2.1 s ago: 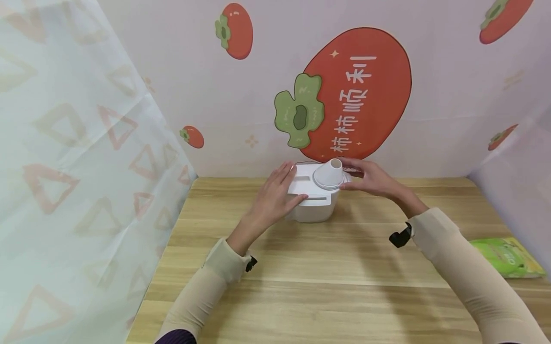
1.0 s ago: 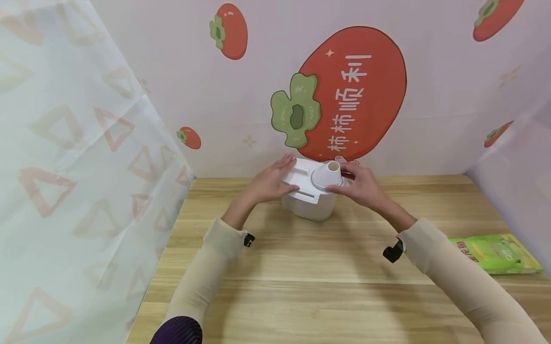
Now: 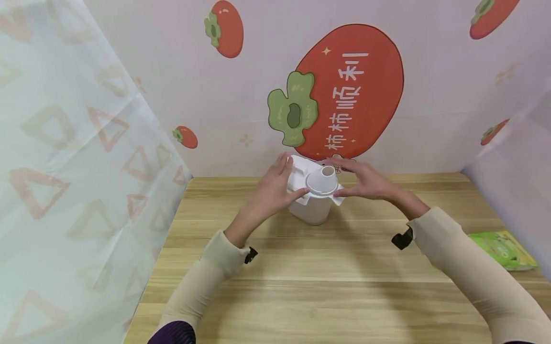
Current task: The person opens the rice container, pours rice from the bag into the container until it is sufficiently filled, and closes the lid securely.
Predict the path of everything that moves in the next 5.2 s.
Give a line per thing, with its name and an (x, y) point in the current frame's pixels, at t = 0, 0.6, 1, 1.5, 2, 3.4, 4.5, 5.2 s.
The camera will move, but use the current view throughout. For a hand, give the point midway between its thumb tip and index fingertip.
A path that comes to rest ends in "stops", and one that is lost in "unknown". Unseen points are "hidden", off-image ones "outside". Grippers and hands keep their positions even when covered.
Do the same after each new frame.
clear plastic rice container: (311, 205) (312, 206) (311, 206) (307, 208) (306, 208) (302, 210) stops
right hand: (330, 179) (323, 183) (322, 183) (315, 190) (320, 187) (314, 190) (324, 181) (322, 180)

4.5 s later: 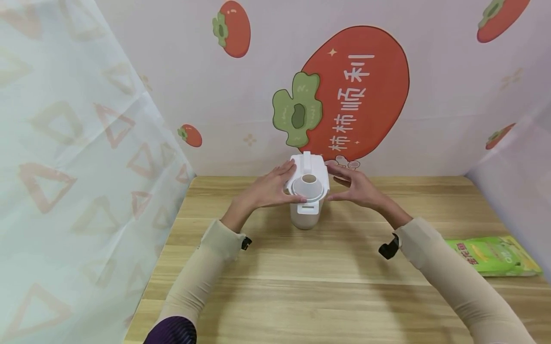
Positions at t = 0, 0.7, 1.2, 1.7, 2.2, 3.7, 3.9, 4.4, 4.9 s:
right hand: (327, 181) (325, 180) (325, 181) (325, 180) (329, 179) (334, 179) (336, 177) (336, 186) (330, 196)

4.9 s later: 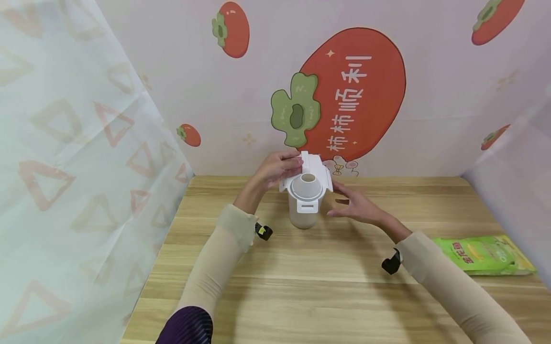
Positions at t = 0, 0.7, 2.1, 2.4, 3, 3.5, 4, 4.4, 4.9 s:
white lid with spout and latches: (307, 178) (307, 178) (308, 177) (304, 173) (282, 167) (264, 171) (249, 177) (241, 184) (230, 193)
left hand: (302, 158) (306, 160) (305, 158) (301, 154) (277, 147) (258, 152) (244, 159) (236, 167) (226, 175)
right hand: (328, 196) (315, 202) (310, 200) stops

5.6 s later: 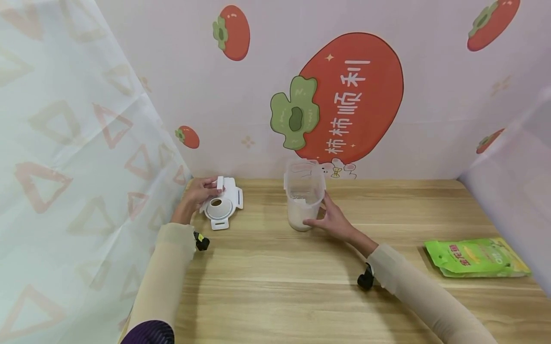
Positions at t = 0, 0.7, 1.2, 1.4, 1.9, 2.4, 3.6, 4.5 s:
left hand: (219, 185) (218, 187) (211, 179) (209, 174) (225, 161) (246, 165) (284, 183) (293, 186)
right hand: (309, 202) (308, 202) (309, 203) (309, 202) (311, 204) (320, 205) (357, 217) (396, 231)

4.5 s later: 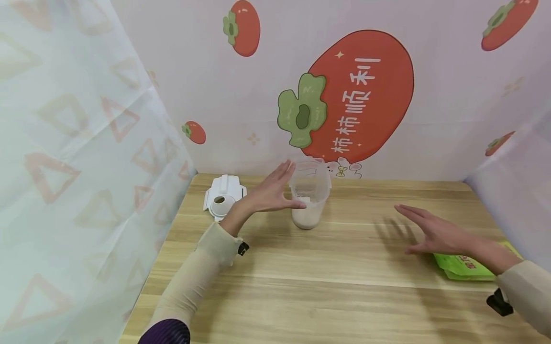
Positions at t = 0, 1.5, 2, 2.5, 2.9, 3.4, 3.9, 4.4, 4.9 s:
green rice bag: (474, 264) (474, 264) (474, 264) (474, 262) (472, 258) (472, 257) (465, 255) (460, 251) (457, 246)
right hand: (402, 231) (468, 255) (477, 260) (477, 267) (479, 263) (475, 258) (469, 253) (467, 250) (465, 243)

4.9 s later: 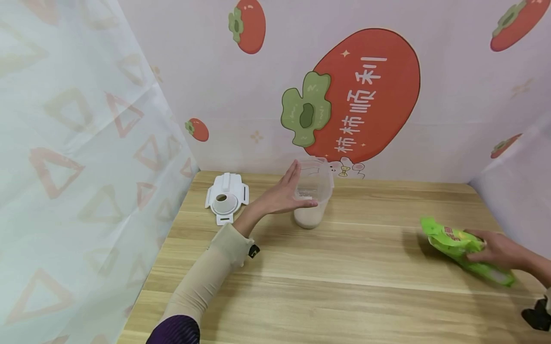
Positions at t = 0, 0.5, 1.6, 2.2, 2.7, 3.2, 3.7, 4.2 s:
green rice bag: (463, 249) (457, 239) (439, 219) (424, 209) (411, 201) (398, 195) (388, 186) (374, 181)
right hand: (469, 245) (458, 236) (441, 221) (427, 213) (413, 206) (400, 199) (389, 191) (376, 184)

